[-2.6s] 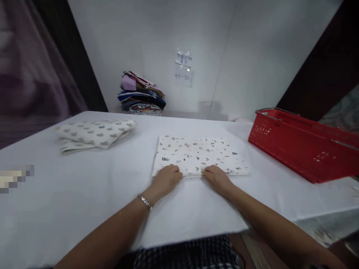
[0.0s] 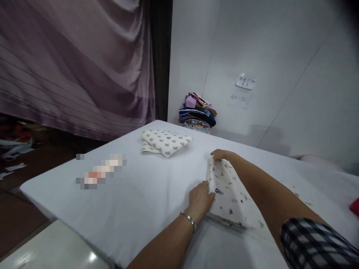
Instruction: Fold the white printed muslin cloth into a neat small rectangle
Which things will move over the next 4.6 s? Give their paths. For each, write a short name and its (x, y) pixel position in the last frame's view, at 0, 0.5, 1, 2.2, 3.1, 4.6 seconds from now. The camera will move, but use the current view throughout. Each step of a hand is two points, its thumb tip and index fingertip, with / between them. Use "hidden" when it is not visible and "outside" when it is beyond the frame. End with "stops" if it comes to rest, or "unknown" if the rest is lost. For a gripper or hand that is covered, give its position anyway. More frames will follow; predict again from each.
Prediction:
white muslin cloth with small prints: (252, 205) (255, 201) (254, 201) (256, 204) (263, 202) (263, 202)
left hand: (211, 194)/(208, 190) (211, 193)/(207, 189) (212, 193)/(207, 192) (213, 193)/(210, 192) (213, 193)/(210, 193) (218, 191)/(212, 191)
right hand: (215, 159)/(210, 158) (221, 158)/(216, 159) (226, 156)/(219, 156) (219, 162)/(213, 156) (230, 173)/(227, 166) (258, 188)/(254, 181)

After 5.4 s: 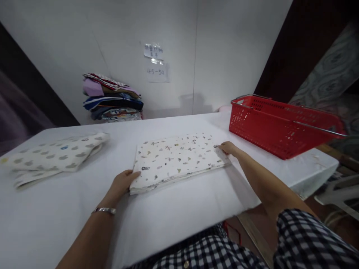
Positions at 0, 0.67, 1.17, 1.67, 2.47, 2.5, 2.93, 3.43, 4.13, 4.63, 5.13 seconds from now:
white muslin cloth with small prints: (178, 159) (179, 159) (178, 161) (179, 161) (179, 160) (179, 159) (176, 164) (176, 109) (179, 156) (179, 159) (180, 160)
left hand: (140, 173)/(138, 175) (141, 172)/(137, 174) (141, 171)/(136, 174) (141, 172)/(136, 173) (142, 176)/(131, 171) (142, 177)/(131, 171) (129, 175)/(127, 167) unknown
right hand: (218, 147)/(220, 148) (224, 149)/(229, 155) (223, 156)/(227, 159) (224, 157)/(228, 160) (224, 158)/(226, 155) (224, 158)/(226, 154) (229, 152)/(228, 147) (223, 90)/(224, 87) (225, 159)/(225, 157) (223, 162)/(221, 161) (196, 173)/(192, 173)

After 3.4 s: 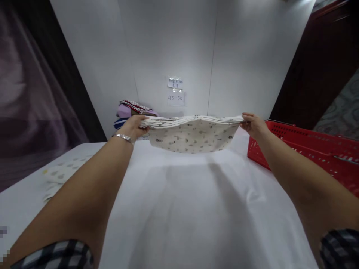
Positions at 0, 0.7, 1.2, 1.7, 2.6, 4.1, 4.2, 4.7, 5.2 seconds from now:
white muslin cloth with small prints: (194, 133) (195, 184) (195, 188) (196, 189) (196, 189) (196, 189) (196, 189) (193, 190) (193, 189)
right hand: (243, 118)/(244, 115) (248, 194)/(247, 190) (246, 197)/(243, 195) (213, 208)/(209, 206) (214, 207)/(211, 207) (187, 217)/(184, 198) (182, 210)/(181, 191) (180, 193)/(182, 180) (184, 180)/(187, 171)

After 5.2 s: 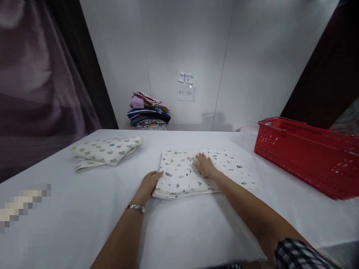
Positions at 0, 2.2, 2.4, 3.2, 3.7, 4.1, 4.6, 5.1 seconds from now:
white muslin cloth with small prints: (202, 172) (200, 172) (200, 172) (207, 171) (206, 172) (201, 170) (205, 170) (214, 162)
left hand: (164, 172)/(160, 172) (161, 173)/(158, 171) (160, 174)/(158, 171) (161, 178)/(158, 172) (161, 178)/(157, 172) (162, 177)/(157, 172) (167, 164)/(163, 159) (235, 154)/(229, 145)

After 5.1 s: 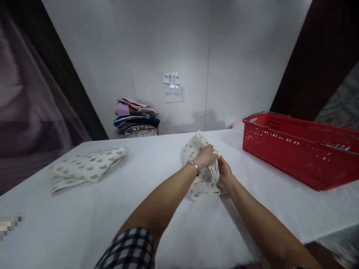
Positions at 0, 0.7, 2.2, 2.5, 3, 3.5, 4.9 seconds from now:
white muslin cloth with small prints: (201, 166) (208, 170) (214, 172) (196, 178) stops
left hand: (217, 158)/(213, 148) (225, 173)/(220, 163) (199, 175)/(194, 168) (180, 177)/(176, 170) (172, 197)/(172, 185) (168, 196)/(174, 188) (198, 206)/(198, 191)
right hand: (220, 157)/(213, 158) (224, 160)/(212, 165) (227, 171)/(228, 165) (212, 186)/(215, 171) (207, 217)/(200, 201) (212, 204)/(203, 197) (222, 162)/(221, 161)

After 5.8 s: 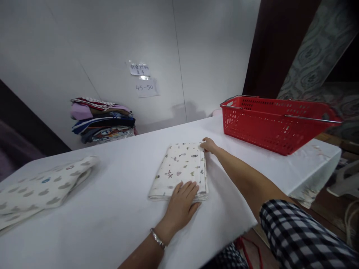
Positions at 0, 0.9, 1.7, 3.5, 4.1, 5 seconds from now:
white muslin cloth with small prints: (182, 170) (182, 170) (182, 170) (169, 175) (169, 176) (167, 177)
left hand: (198, 203)/(200, 188) (196, 202)/(191, 184) (200, 209)/(191, 185) (137, 169)/(134, 166) (158, 208)/(157, 201) (153, 209)/(154, 204)

